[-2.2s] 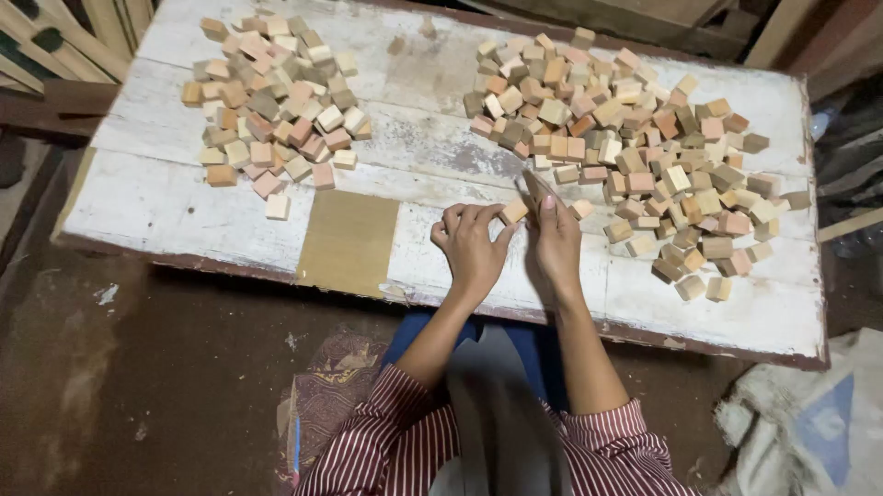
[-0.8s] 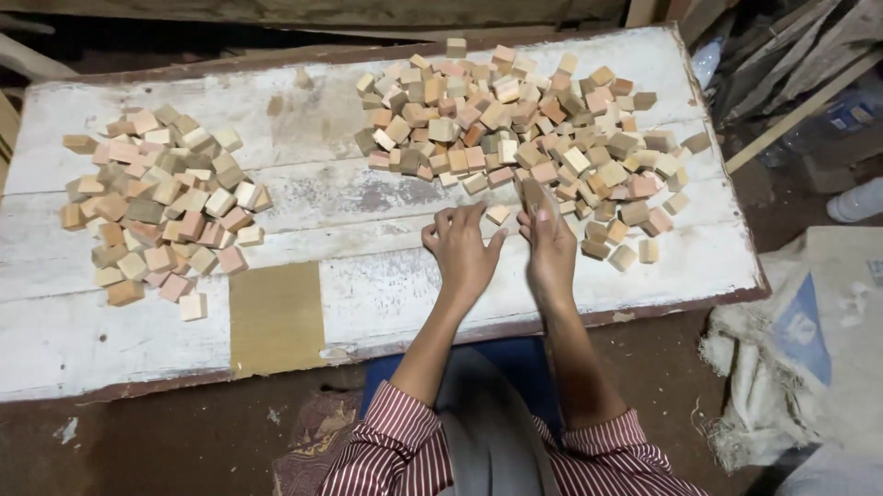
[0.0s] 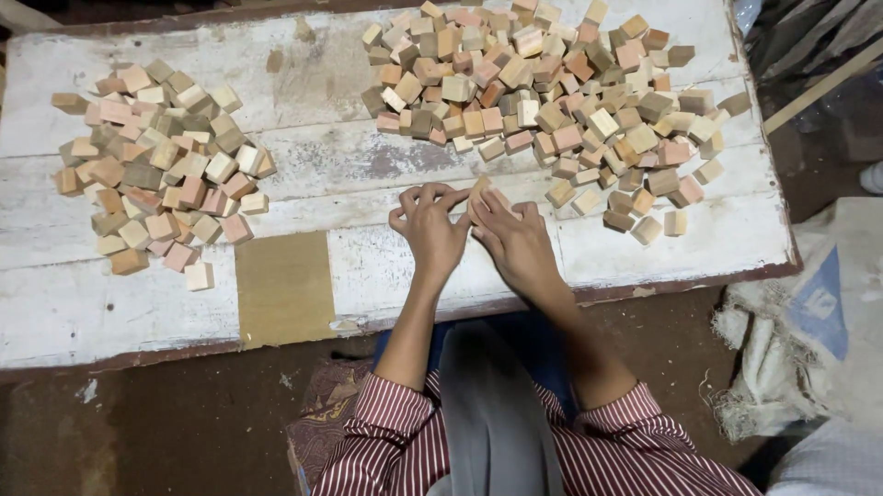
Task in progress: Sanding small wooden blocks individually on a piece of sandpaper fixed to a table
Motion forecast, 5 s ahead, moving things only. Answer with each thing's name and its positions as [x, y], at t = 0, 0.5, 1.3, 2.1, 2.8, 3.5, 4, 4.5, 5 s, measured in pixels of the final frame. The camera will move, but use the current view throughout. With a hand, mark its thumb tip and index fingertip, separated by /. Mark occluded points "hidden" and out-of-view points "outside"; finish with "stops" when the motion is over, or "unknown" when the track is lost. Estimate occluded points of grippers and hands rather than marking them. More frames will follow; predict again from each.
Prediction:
right hand: [467, 230]/[466, 204] [476, 206]/[474, 185] [474, 200]/[473, 182] [473, 201]/[474, 183] [479, 216]/[477, 197] [480, 228]/[479, 209] [476, 212]/[476, 193] [470, 203]/[470, 186] [478, 219]/[476, 200]

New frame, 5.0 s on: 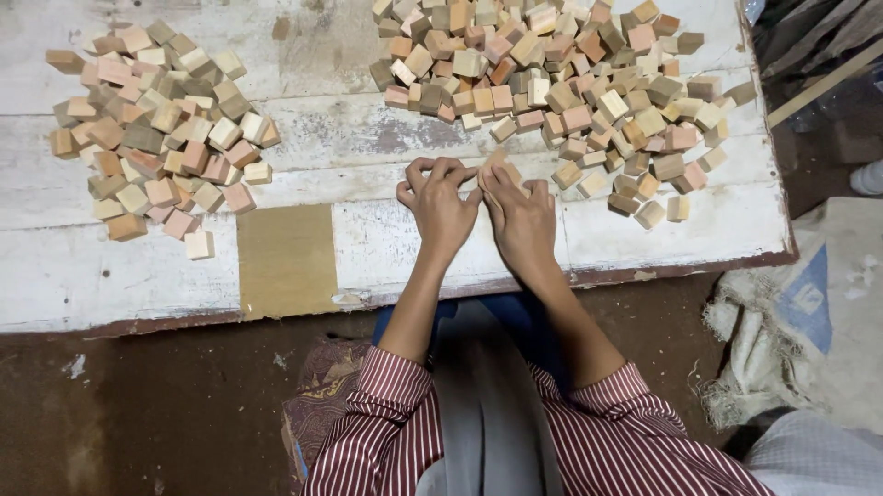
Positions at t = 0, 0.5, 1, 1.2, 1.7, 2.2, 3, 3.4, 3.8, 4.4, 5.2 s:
folded brown sandpaper piece: [498, 167] [516, 160] [524, 178] [505, 166] [473, 178] [475, 165] [469, 163] [470, 163] [470, 163] [477, 186] [480, 182]
pale orange wooden block: [483, 178] [487, 175] [491, 170] [472, 179] [462, 186] stops
left hand: [479, 191]/[476, 176] [483, 196]/[468, 161] [496, 190]/[490, 162] [473, 199]/[464, 172] [463, 198]/[458, 186] stops
right hand: [484, 196]/[483, 177] [529, 158]/[510, 139] [549, 165]/[521, 165] [522, 169]/[507, 165] [465, 203]/[465, 181] [463, 186]/[463, 168] [457, 181]/[458, 167] [459, 183]/[457, 167] [460, 185]/[460, 171] [469, 214]/[468, 196] [469, 210]/[470, 193]

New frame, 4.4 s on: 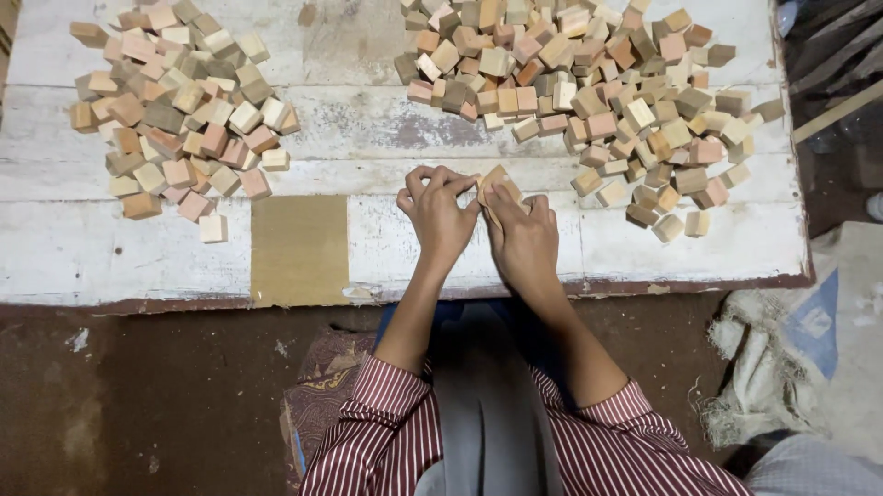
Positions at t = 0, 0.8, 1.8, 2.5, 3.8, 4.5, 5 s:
folded brown sandpaper piece: [495, 185] [499, 181] [493, 173] [494, 179] [498, 180] [504, 165] [297, 130]
pale orange wooden block: [481, 187] [482, 183] [480, 184] [480, 183] [482, 182] [483, 181] [293, 150]
left hand: [478, 202]/[475, 187] [479, 198]/[476, 183] [478, 200]/[475, 183] [479, 194]/[474, 184] [477, 199]/[476, 183] [482, 200]/[471, 175] [304, 168]/[273, 149]
right hand: [486, 213]/[486, 194] [486, 209]/[488, 192] [479, 196]/[481, 180] [481, 205]/[482, 189] [484, 208]/[486, 190] [527, 163]/[506, 166] [314, 124]/[299, 124]

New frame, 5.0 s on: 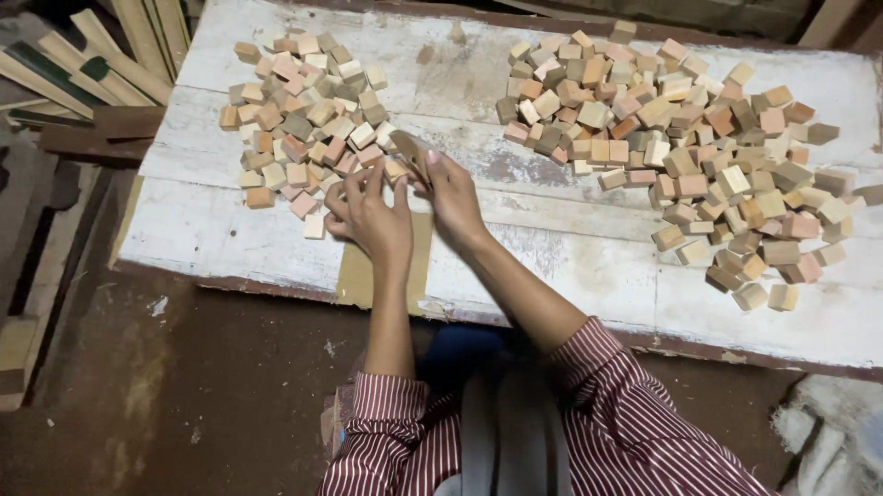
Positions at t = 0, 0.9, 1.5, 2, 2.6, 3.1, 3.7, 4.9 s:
folded brown sandpaper piece: [410, 153] [675, 177] [673, 190] [605, 219] [579, 224] [579, 213] [583, 222] [577, 213]
pale orange wooden block: [396, 169] [360, 176] stops
pink wooden block: [642, 178] [641, 183] [641, 187] [575, 224] [559, 235] stops
left hand: [404, 187]/[383, 167] [632, 203]/[635, 173] [631, 207]/[639, 171] [569, 254]/[552, 217] [555, 244]/[554, 233] stops
right hand: [428, 150]/[412, 148] [701, 183]/[679, 167] [706, 194]/[679, 178] [608, 224]/[598, 202] [565, 252]/[567, 232] [568, 238]/[567, 218] stops

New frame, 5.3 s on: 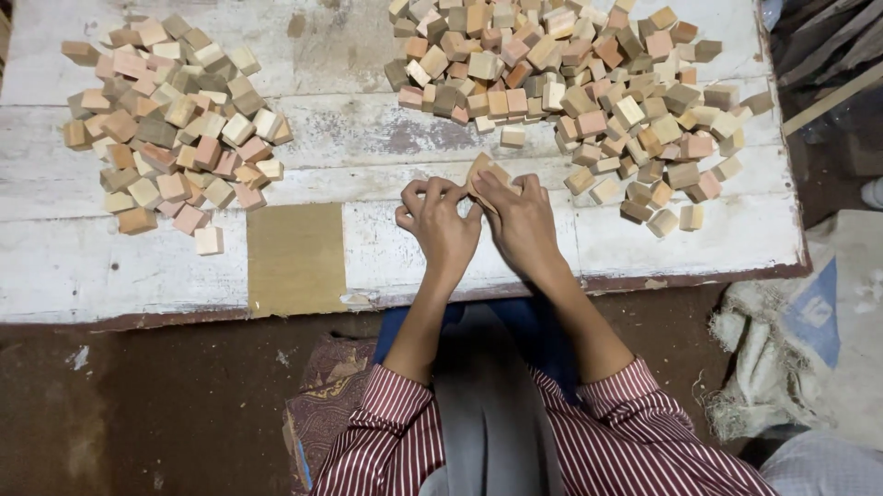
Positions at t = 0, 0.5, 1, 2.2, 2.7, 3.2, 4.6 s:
folded brown sandpaper piece: [484, 172] [492, 185] [495, 179] [493, 170] [494, 155] [478, 146] [490, 179]
right hand: [483, 204]/[475, 186] [485, 216]/[480, 197] [486, 207]/[486, 189] [485, 194]/[485, 173] [500, 154]/[480, 144] [502, 141]/[483, 134] [484, 203]/[483, 176]

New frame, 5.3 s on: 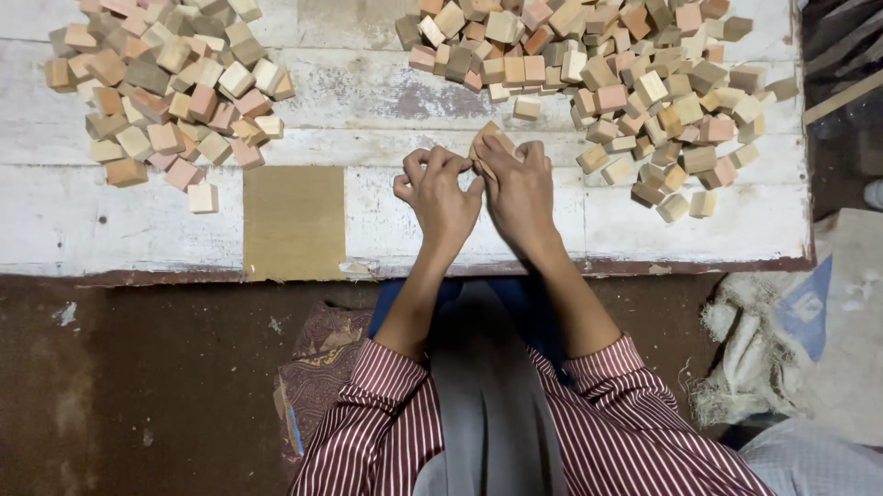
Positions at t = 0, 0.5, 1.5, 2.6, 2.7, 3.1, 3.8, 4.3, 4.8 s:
folded brown sandpaper piece: [490, 141] [490, 141] [498, 157] [498, 161] [494, 148] [492, 145] [498, 163] [494, 142] [494, 156]
right hand: [475, 165]/[474, 147] [475, 166]/[475, 149] [486, 183]/[486, 164] [483, 192]/[483, 171] [482, 170]/[480, 153] [479, 170]/[477, 151] [485, 189]/[486, 169] [481, 167]/[480, 147] [481, 186]/[480, 166]

